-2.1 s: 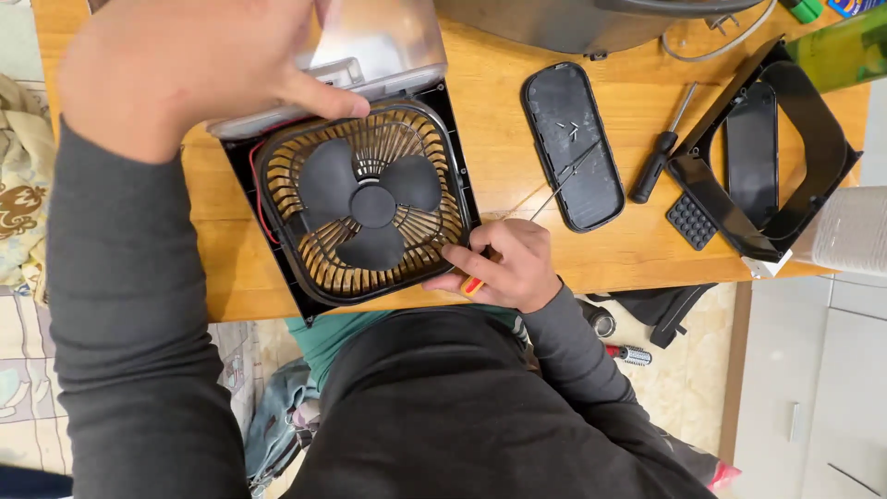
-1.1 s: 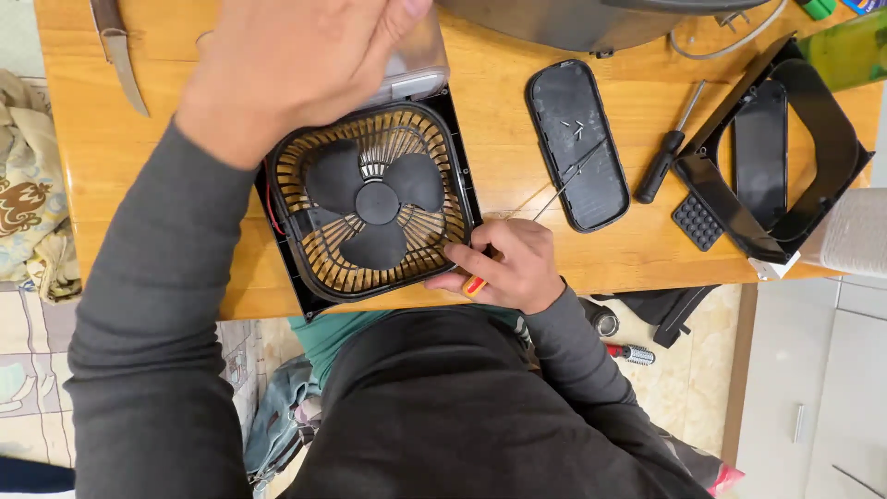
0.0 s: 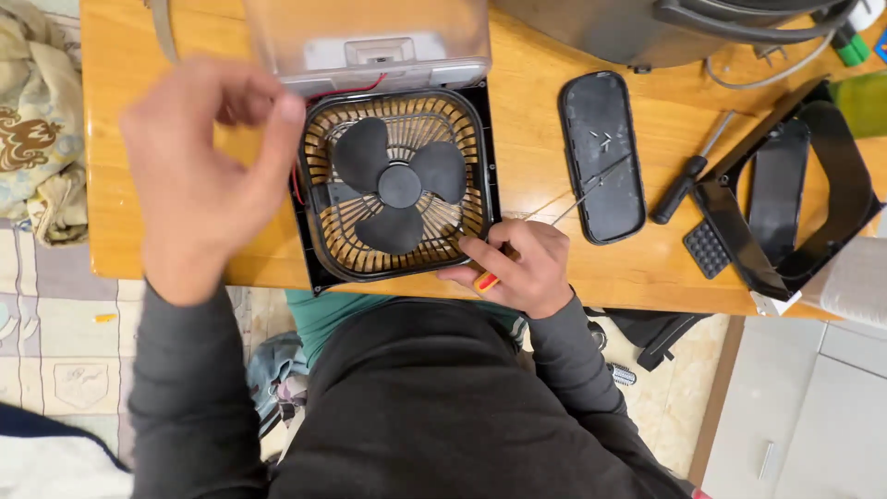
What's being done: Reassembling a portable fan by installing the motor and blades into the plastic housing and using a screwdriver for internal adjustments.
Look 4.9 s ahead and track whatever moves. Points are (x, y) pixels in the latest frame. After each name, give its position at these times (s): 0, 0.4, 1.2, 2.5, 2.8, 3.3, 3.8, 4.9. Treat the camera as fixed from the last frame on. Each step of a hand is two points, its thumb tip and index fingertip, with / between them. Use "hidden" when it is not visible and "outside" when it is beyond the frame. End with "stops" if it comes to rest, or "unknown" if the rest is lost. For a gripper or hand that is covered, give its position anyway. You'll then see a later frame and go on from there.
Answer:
thin red wire: (295, 173) (295, 173) (285, 111) (291, 115) (288, 115) (290, 117) (288, 136) (280, 143)
left hand: (289, 90)/(279, 101) (291, 176)/(283, 149) (269, 105)/(275, 103) (270, 124)/(275, 104) (273, 130)/(278, 103) (277, 131)/(274, 111) (284, 122)/(269, 110) (282, 166)/(284, 144)

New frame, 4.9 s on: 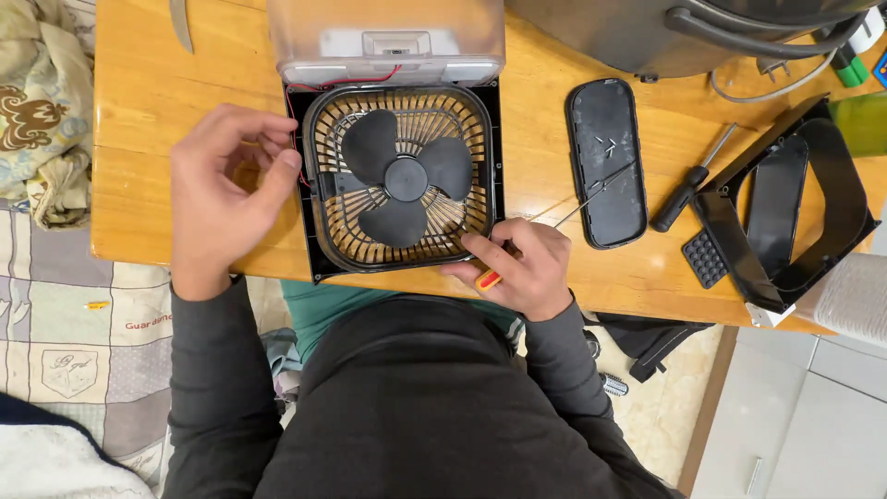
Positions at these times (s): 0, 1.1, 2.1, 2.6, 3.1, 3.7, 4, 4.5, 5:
left hand: (290, 152)/(293, 130) (290, 179)/(289, 183) (299, 187)/(294, 194) (298, 181)/(293, 184) (299, 181)/(293, 173) (295, 179)/(290, 177) (297, 183)/(294, 180) (292, 163)/(298, 151) (292, 167)/(305, 154)
right hand: (438, 270)/(466, 240) (440, 271)/(467, 237) (441, 269)/(465, 236) (450, 257)/(463, 237) (453, 257)/(463, 235) (452, 257)/(464, 237) (452, 255)/(465, 237) (450, 256)/(465, 237) (442, 267)/(468, 237)

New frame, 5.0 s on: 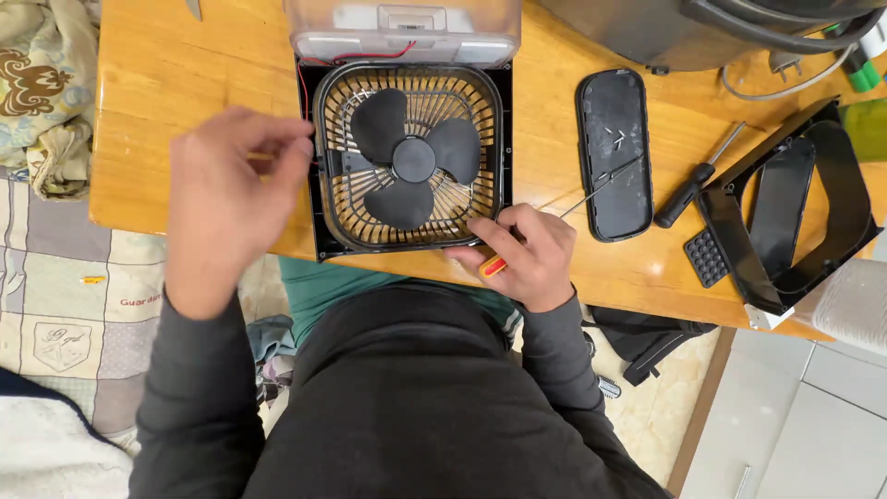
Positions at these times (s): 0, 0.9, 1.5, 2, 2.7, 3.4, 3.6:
left hand: (300, 143)/(314, 131) (295, 156)/(283, 127) (297, 137)/(260, 82) (294, 134)/(256, 102) (303, 127)/(276, 117) (308, 125)/(289, 118) (307, 122)/(291, 118)

